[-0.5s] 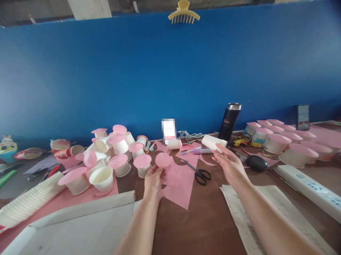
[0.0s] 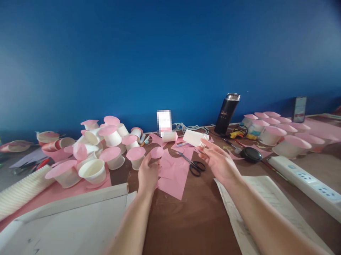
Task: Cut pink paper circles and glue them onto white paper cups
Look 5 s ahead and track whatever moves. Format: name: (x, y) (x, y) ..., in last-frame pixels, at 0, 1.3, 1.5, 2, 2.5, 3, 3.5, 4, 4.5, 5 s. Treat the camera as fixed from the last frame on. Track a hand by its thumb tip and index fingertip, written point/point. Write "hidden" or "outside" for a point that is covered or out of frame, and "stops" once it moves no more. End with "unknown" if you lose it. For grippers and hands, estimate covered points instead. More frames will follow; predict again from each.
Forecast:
short stack of white paper cups: (196, 138) (191, 145) (190, 145) (182, 155) (182, 157) (206, 143) (220, 140) stops
white glue pen: (184, 144) (184, 144) (184, 144) (184, 144) (184, 144) (184, 144) (184, 144) (184, 144) (189, 146) (196, 150)
left hand: (156, 163)/(152, 152) (156, 171)/(161, 170) (165, 177)/(166, 180) (170, 165)/(169, 162) (167, 163)/(167, 165) (158, 159)/(157, 161) stops
right hand: (204, 148)/(203, 140) (203, 151)/(199, 144) (202, 151)/(198, 145) (192, 158)/(196, 158) (192, 162)/(189, 153) (211, 148)/(212, 144) (216, 148)/(223, 137) (186, 140)/(183, 140) (183, 143)/(180, 140) (195, 138)/(194, 138)

